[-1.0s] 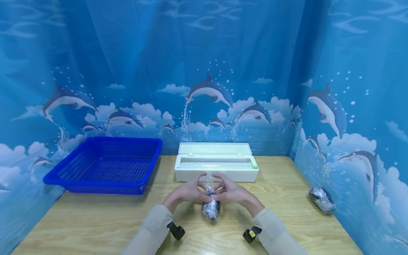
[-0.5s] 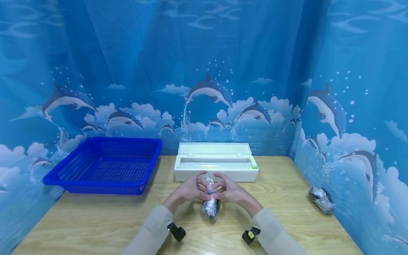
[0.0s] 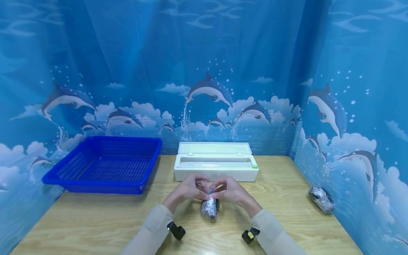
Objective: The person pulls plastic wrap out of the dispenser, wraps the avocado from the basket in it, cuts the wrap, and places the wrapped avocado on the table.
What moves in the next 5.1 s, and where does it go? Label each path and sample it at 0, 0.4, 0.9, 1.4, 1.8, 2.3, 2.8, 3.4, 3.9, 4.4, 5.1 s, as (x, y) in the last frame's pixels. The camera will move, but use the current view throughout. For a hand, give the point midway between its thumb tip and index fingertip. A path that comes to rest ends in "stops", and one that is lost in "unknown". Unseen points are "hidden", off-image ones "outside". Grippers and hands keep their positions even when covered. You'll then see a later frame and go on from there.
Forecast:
plastic-wrapped dark avocado: (210, 207) (209, 206) (210, 208) (210, 210) (211, 210) (209, 209) (214, 192) (213, 182) (215, 180) (216, 182) (220, 182)
left hand: (209, 190) (207, 196) (210, 196) (208, 199) (210, 199) (208, 199) (210, 184) (209, 177) (211, 177) (215, 180) (218, 181)
right hand: (211, 193) (210, 197) (211, 197) (211, 196) (211, 200) (210, 199) (213, 190) (215, 183) (216, 174) (216, 176) (221, 177)

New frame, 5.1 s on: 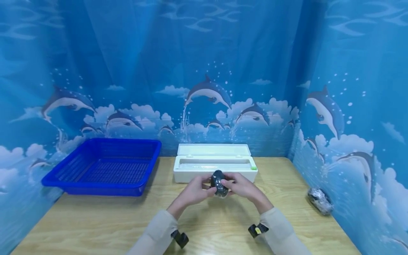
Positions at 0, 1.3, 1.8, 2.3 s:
plastic-wrapped dark avocado: (219, 183) (221, 184) (231, 185) (255, 186)
left hand: (217, 182) (218, 182) (228, 182) (252, 184)
right hand: (220, 178) (221, 180) (233, 180) (255, 181)

